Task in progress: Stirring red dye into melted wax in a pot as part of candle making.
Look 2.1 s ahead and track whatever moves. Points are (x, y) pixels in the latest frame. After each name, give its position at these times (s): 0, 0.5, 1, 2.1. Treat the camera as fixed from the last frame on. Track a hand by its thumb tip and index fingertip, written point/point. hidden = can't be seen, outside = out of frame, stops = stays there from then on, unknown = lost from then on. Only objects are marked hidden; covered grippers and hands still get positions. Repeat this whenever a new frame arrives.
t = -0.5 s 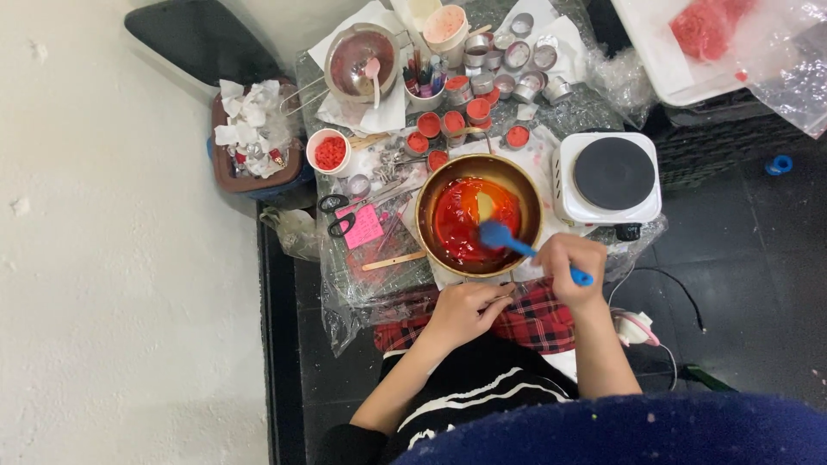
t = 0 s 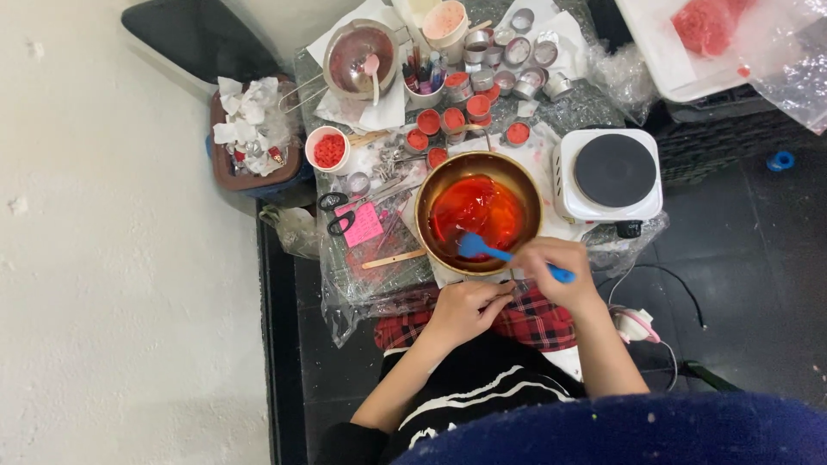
blue silicone spatula: (508, 257) (505, 228) (528, 240) (561, 245)
right hand: (531, 245)/(524, 260) (524, 238)/(516, 244) (553, 236)/(543, 248) (584, 235)/(574, 243)

